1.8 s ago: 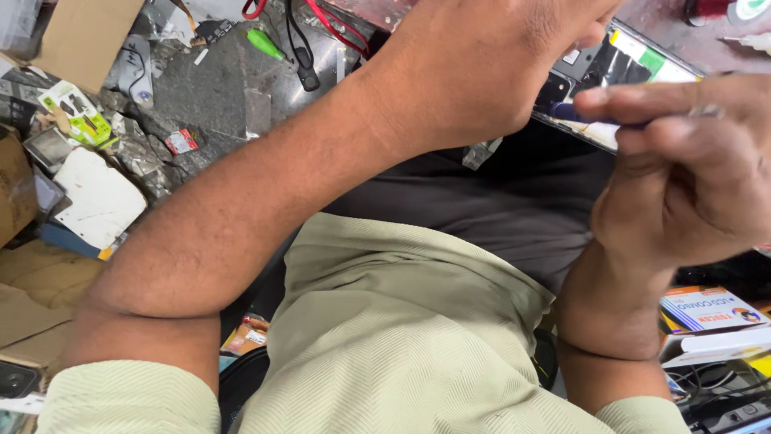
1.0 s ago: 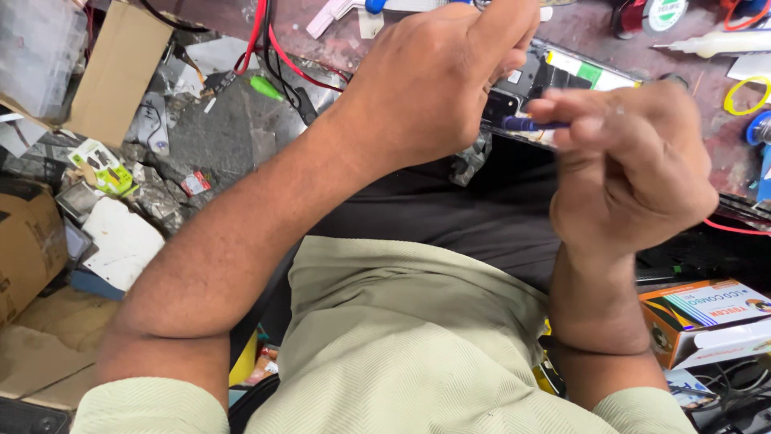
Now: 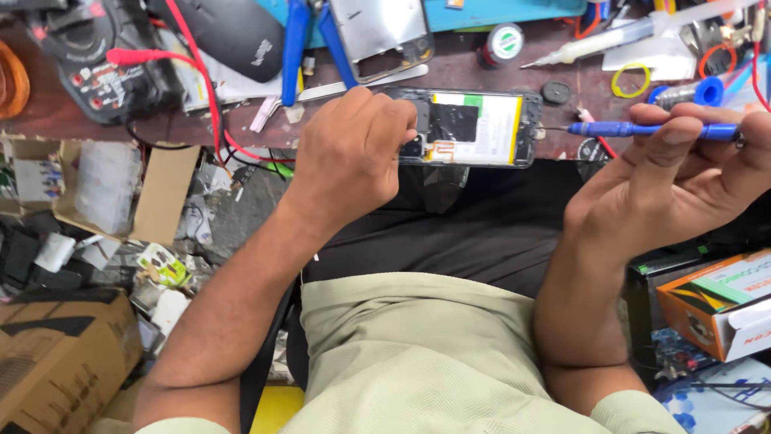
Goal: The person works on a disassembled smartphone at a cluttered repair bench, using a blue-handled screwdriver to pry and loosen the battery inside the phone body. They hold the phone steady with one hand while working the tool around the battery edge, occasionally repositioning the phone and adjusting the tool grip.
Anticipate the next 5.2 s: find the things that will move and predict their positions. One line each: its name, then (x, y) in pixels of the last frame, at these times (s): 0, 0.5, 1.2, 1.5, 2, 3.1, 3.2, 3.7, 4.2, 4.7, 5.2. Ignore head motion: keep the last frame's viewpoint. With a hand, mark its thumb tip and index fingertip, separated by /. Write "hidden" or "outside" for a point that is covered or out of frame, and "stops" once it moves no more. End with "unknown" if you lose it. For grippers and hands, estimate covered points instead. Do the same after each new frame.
opened smartphone with exposed battery: (455, 127) (508, 128) (506, 128) (503, 130) (493, 131) (490, 133) (491, 132) (491, 134) (463, 124) (460, 116) (458, 114)
blue-handled screwdriver: (644, 129) (660, 145) (636, 148) (694, 174) (604, 165) (584, 143) (585, 140) (643, 155) (527, 172) (478, 141) (460, 146)
red charging cable with pink plug: (605, 145) (605, 145) (605, 145) (605, 145) (620, 132) (550, 142) (548, 141) (676, 183) stops
left hand: (412, 129)/(408, 125) (502, 127)/(500, 116) (500, 138)/(490, 124) (489, 136)/(484, 126) (477, 142)/(473, 131) (473, 148)/(477, 128) (475, 145)/(479, 126) (471, 118)/(460, 110) (375, 140)/(359, 132) (400, 139)/(381, 131) (398, 140)/(383, 134)
right hand: (683, 126)/(743, 119) (691, 135)/(744, 137) (660, 136)/(708, 137) (662, 135)/(700, 111) (564, 146)/(579, 134) (548, 146)/(555, 132) (547, 147)/(553, 133) (602, 130)/(613, 114) (550, 171)/(564, 144) (506, 155)/(555, 112) (477, 153)/(517, 108)

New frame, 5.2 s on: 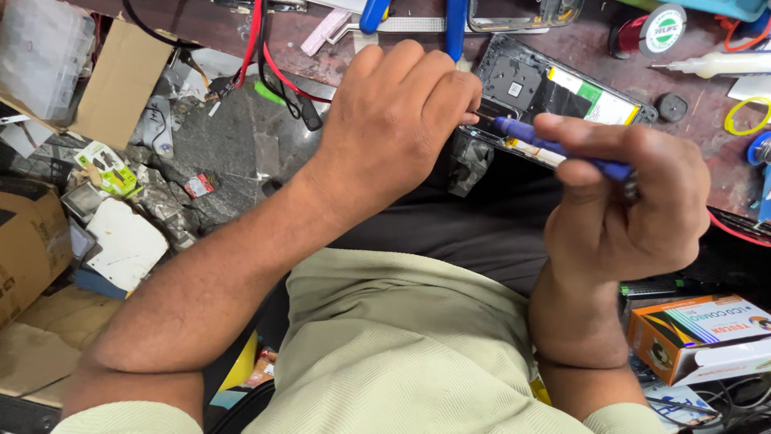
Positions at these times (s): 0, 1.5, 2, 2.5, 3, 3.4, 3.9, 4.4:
opened smartphone with exposed battery: (557, 102) (549, 123) (551, 120) (547, 122) (549, 117) (544, 116) (525, 97) (527, 103)
blue-handled screwdriver: (557, 145) (574, 110) (570, 96) (577, 106) (579, 97) (597, 106) (591, 112) (599, 109)
left hand: (470, 113)/(458, 101) (467, 102)/(491, 93) (470, 113)/(492, 93) (492, 160)/(496, 94) (494, 163)/(498, 97) (488, 161)/(494, 99) (487, 154)/(497, 90) (496, 156)/(501, 93)
right hand: (575, 159)/(653, 121) (561, 118)/(617, 69) (557, 97)/(616, 47) (570, 115)/(639, 52) (577, 100)/(623, 61) (562, 95)/(613, 63) (555, 78)/(581, 81) (576, 102)/(695, 97)

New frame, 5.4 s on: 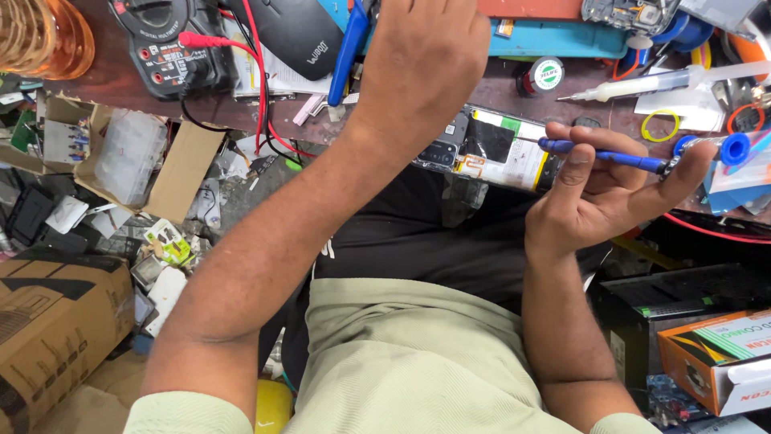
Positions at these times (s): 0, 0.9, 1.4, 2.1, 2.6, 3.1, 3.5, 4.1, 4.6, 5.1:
blue-handled screwdriver: (608, 156) (605, 152) (603, 151) (600, 150) (598, 151) (595, 150) (584, 129) (539, 113) (537, 111) (488, 110)
left hand: (459, 39)/(455, 42) (444, 127)/(439, 125) (459, 115)/(457, 108) (455, 122)/(459, 115) (449, 129)/(459, 109) (447, 136)/(453, 119) (445, 144)/(450, 129) (440, 143)/(438, 135) (446, 143)/(434, 145) (444, 143)/(432, 145)
right hand: (587, 145)/(703, 161) (587, 142)/(704, 157) (583, 142)/(700, 154) (572, 146)/(697, 157) (572, 150)/(693, 156) (579, 142)/(690, 155) (573, 123)/(682, 127) (547, 106)/(627, 92) (533, 109)/(591, 88) (501, 113)/(510, 87)

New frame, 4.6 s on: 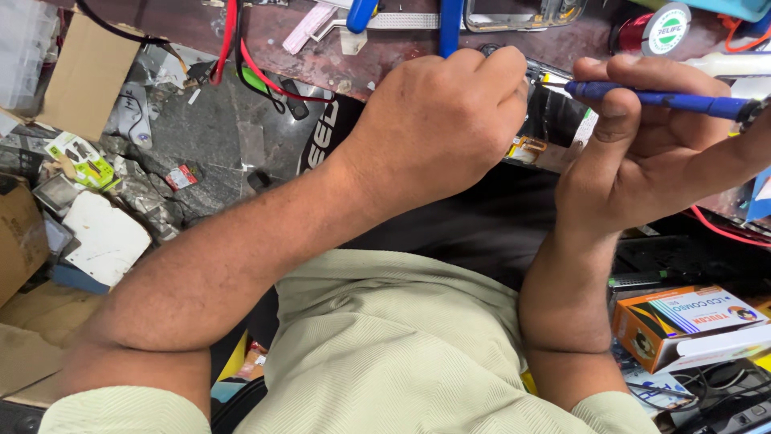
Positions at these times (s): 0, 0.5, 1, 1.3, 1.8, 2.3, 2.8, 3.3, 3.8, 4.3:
opened smartphone with exposed battery: (548, 115) (549, 120) (552, 123) (553, 121) (554, 122) (552, 118) (555, 126) (555, 126) (555, 126) (589, 139)
blue-handled screwdriver: (651, 98) (597, 87) (623, 78) (621, 75) (611, 81) (624, 80) (699, 74) (697, 115) (745, 140) outside
left hand: (505, 114)/(488, 113) (502, 113)/(485, 112) (499, 109)/(489, 110) (502, 109)/(490, 110) (504, 107)/(491, 106) (503, 108)/(491, 110) (541, 18)/(527, 25) unknown
right hand: (637, 90)/(759, 87) (603, 91)/(661, 68) (617, 73)/(704, 47) (603, 90)/(679, 62) (608, 80)/(704, 61) (649, 64)/outside (664, 83)/outside (658, 103)/outside (729, 132)/outside outside

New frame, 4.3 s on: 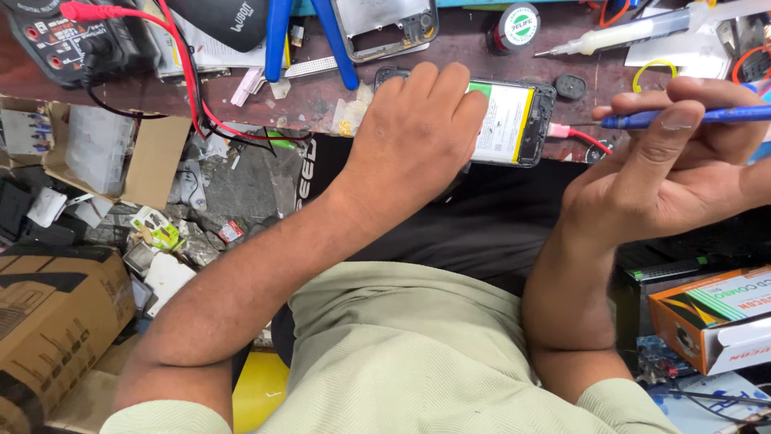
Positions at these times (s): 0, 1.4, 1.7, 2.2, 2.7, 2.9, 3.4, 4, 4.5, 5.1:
opened smartphone with exposed battery: (494, 121) (453, 110) (453, 105) (448, 100) (452, 100) (456, 98) (464, 102) (472, 103) (468, 104) (409, 109)
blue-handled screwdriver: (687, 117) (593, 117) (586, 112) (576, 105) (569, 103) (573, 107) (568, 113) (570, 115) (560, 80) (458, 68)
left hand: (460, 120)/(456, 122) (387, 103)/(372, 103) (377, 95)/(366, 96) (402, 126)/(387, 120) (399, 121)/(384, 121) (397, 102)/(382, 105) (396, 78)/(391, 69) (395, 76)/(391, 67) (391, 88)/(388, 75) (374, 108)/(371, 82)
right hand: (689, 107)/(739, 109) (581, 112)/(668, 107) (576, 106)/(649, 101) (569, 92)/(595, 94) (592, 87)/(582, 82) (608, 92)/(592, 86) (598, 101)/(587, 92) (593, 106)/(588, 91) (559, 83)/(558, 74) (431, 69)/(440, 57)

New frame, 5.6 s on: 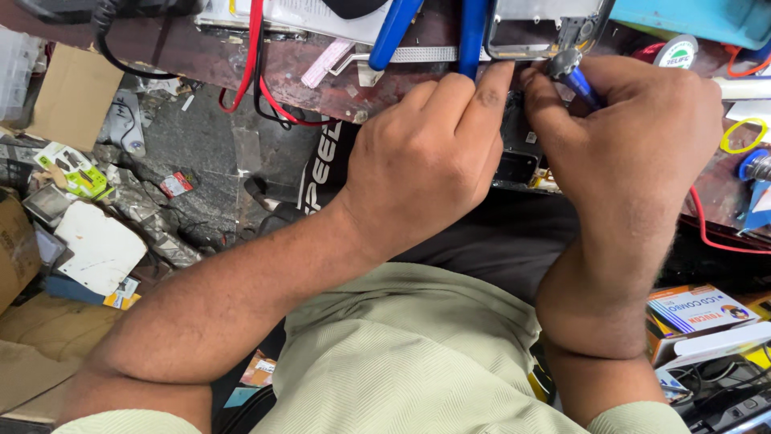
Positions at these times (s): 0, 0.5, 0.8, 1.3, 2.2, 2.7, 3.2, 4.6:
opened smartphone with exposed battery: (520, 139) (520, 146) (527, 146) (523, 149) (551, 141) (560, 144) (555, 144) (571, 148)
blue-handled screwdriver: (578, 82) (571, 69) (610, 96) (588, 95) (651, 87) (640, 121) (635, 119) (616, 97)
left hand: (482, 117)/(501, 58) (477, 117)/(494, 75) (484, 118)/(496, 76) (486, 101)/(487, 88) (488, 111)/(498, 73) (491, 125)/(511, 87) stops
right hand: (536, 78)/(567, 83) (545, 79)/(573, 87) (550, 97)/(568, 106) (534, 98)/(549, 89) (600, 102)/(601, 77) (657, 122)/(693, 111) (622, 112)/(671, 105) (642, 108)/(649, 96)

